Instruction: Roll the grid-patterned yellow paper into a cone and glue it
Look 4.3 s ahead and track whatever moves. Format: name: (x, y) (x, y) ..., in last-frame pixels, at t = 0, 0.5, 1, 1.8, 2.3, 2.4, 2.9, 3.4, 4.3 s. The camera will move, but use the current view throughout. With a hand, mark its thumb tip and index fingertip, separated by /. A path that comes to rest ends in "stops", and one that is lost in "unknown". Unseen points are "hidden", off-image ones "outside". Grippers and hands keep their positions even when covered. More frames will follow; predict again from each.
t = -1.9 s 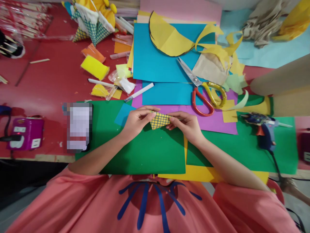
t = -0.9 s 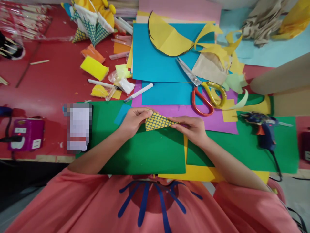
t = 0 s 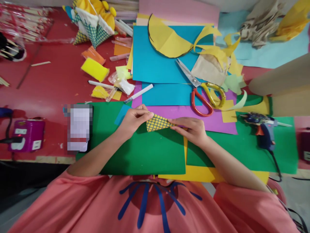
yellow grid-patterned paper cone: (156, 123) (155, 126) (156, 128) (160, 123) (161, 127) (161, 127) (162, 118) (160, 121) (163, 123)
left hand: (154, 114)/(147, 124) (155, 118)/(151, 125) (155, 120)/(157, 127) (157, 123)/(156, 130) (156, 123)/(154, 125) (156, 124)/(154, 125) (156, 118)/(151, 120) (159, 123)/(159, 111) (161, 131)/(167, 121)
right hand: (172, 129)/(167, 122) (171, 133)/(166, 128) (172, 133)/(167, 127) (172, 129)/(169, 122) (172, 130)/(168, 122) (172, 131)/(168, 122) (177, 122)/(172, 114) (174, 121)/(170, 111) (173, 118)/(171, 115)

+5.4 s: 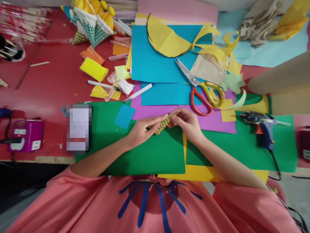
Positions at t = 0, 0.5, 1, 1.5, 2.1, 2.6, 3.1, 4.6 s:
yellow grid-patterned paper cone: (163, 124) (163, 124) (163, 124) (161, 127) (158, 136) (158, 137) (159, 136) (158, 117)
left hand: (160, 124)/(168, 115) (159, 125)/(166, 116) (159, 123)/(167, 116) (160, 123)/(166, 117) (165, 126)/(169, 129) (166, 128)/(169, 131) (167, 130)/(168, 131) (153, 113)/(156, 118)
right hand: (171, 117)/(171, 116) (175, 114)/(175, 114) (175, 112)/(173, 115) (173, 114)/(171, 115) (168, 119)/(167, 119) (169, 118)/(169, 122) (165, 123)/(167, 123) (173, 116)/(175, 116)

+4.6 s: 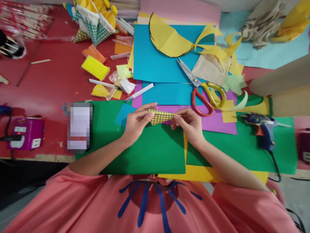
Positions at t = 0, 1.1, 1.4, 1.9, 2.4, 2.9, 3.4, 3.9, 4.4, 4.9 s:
yellow grid-patterned paper cone: (160, 117) (156, 120) (156, 121) (157, 121) (159, 113) (157, 110) (158, 110) (159, 111) (157, 122) (156, 122)
dark blue hot glue gun: (265, 126) (265, 126) (265, 126) (265, 126) (265, 126) (265, 126) (264, 125) (272, 127) (193, 110) (188, 114)
left hand: (155, 113)/(158, 118) (156, 115)/(158, 119) (158, 117)/(161, 119) (156, 115)/(162, 113) (159, 117)/(161, 117) (154, 113)/(157, 115) (155, 113)/(158, 116) (153, 111)/(153, 120) (154, 112)/(147, 123) (153, 113)/(142, 122)
right hand: (174, 116)/(176, 116) (169, 127)/(161, 120) (170, 128)/(162, 124) (172, 124)/(168, 120) (176, 119)/(174, 115) (223, 124)/(220, 116) (256, 136)/(262, 134) (250, 143)/(250, 138) (187, 116)/(184, 119) (183, 120)/(184, 125)

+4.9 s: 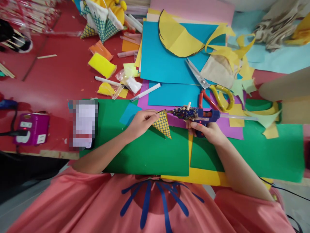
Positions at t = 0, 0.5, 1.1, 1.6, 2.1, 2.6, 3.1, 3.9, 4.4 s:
yellow grid-patterned paper cone: (162, 124) (162, 124) (163, 123) (162, 121) (161, 120) (159, 117) (158, 114) (155, 111) (153, 108)
left hand: (160, 115)/(148, 123) (160, 115)/(148, 123) (160, 115)/(147, 123) (158, 113)/(147, 120) (157, 111)/(145, 119) (155, 109)/(147, 119) (153, 107)/(146, 116) (149, 103)/(141, 113) (146, 101)/(138, 112)

